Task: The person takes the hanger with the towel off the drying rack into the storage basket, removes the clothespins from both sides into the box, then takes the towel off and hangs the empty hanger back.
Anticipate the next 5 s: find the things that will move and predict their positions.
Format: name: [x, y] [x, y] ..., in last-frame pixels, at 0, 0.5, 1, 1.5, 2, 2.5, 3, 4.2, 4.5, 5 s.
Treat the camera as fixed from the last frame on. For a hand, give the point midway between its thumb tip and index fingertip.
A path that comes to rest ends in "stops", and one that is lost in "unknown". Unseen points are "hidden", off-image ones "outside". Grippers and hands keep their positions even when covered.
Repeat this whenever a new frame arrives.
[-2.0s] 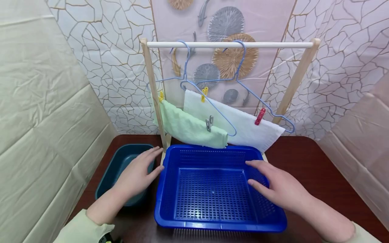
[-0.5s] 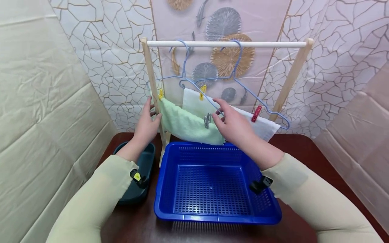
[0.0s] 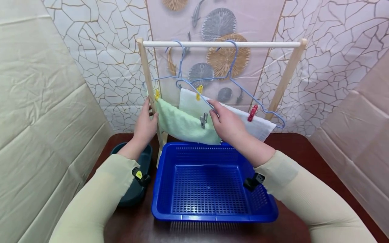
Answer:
blue wire hanger: [179, 78] [180, 77] [189, 70] [203, 65] [213, 77] [218, 88] [222, 103] [218, 118] stops
light green towel: [185, 125] [187, 125] [190, 123] [200, 120] [207, 130] [211, 144] [214, 159] [218, 170] stops
yellow clothespin: [157, 95] [157, 96] [159, 89] [170, 87] [174, 96] [175, 110] [175, 125] [174, 144] stops
grey clothespin: [204, 121] [207, 119] [213, 115] [227, 115] [238, 125] [246, 140] [251, 152] [252, 158] stops
left hand: [158, 104] [158, 104] [158, 105] [158, 105] [159, 107] [157, 116] [164, 130] [180, 143] [180, 145] [179, 147]
right hand: [212, 106] [216, 103] [225, 99] [239, 98] [252, 110] [262, 126] [266, 140] [265, 147] stops

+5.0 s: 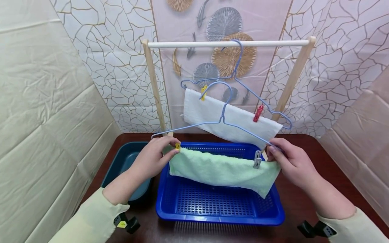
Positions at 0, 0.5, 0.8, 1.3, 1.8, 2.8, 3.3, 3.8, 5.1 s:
yellow clothespin: [177, 146] [177, 148] [175, 146] [170, 144] [159, 142] [137, 138] [138, 144] [139, 150] [145, 155]
left hand: [183, 147] [180, 146] [176, 144] [170, 141] [162, 138] [145, 137] [147, 143] [147, 150] [151, 155]

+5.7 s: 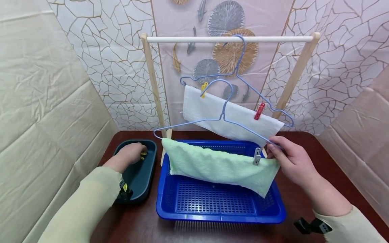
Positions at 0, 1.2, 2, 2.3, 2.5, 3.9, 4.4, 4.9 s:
light green towel: [219, 167] [220, 166] [220, 166] [220, 167] [220, 167] [228, 174] [231, 179] [233, 180]
left hand: [149, 153] [153, 149] [163, 159] [172, 159] [178, 159] [245, 155] [258, 153] [261, 152]

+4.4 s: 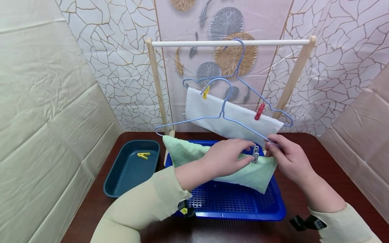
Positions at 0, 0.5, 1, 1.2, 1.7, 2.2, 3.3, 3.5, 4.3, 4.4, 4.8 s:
light green towel: [232, 177] [234, 178] [237, 178] [239, 178] [237, 178] [234, 178] [231, 171] [228, 169] [221, 165] stops
grey clothespin: [256, 154] [256, 152] [256, 153] [256, 154] [254, 159] [254, 159] [246, 147] [241, 144] [214, 138] [211, 138] [196, 137]
left hand: [257, 151] [261, 151] [262, 154] [262, 155] [260, 156] [260, 155] [250, 143] [245, 141] [218, 136] [216, 136] [203, 137]

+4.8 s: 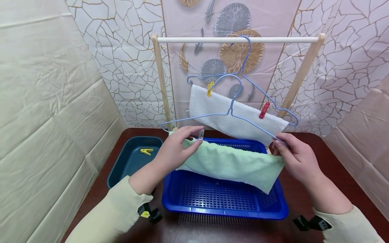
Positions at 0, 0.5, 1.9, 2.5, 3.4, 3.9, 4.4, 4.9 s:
grey clothespin: [201, 135] [179, 133] [149, 148] [148, 154] [147, 160] [147, 161] [146, 161] [143, 162]
left hand: [207, 135] [185, 133] [157, 145] [154, 154] [152, 160] [152, 160] [152, 160] [149, 156]

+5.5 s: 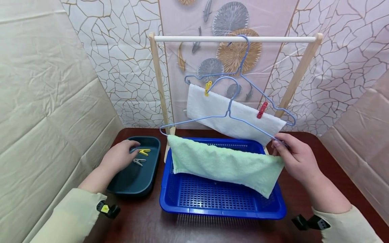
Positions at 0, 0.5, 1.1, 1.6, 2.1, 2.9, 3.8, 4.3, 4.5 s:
blue wire hanger: [229, 113] [229, 113] [229, 112] [231, 111] [230, 111] [232, 109] [233, 107] stops
left hand: [144, 147] [155, 145] [170, 140] [174, 141] [173, 142] [174, 142] [180, 147] [182, 150] [182, 151]

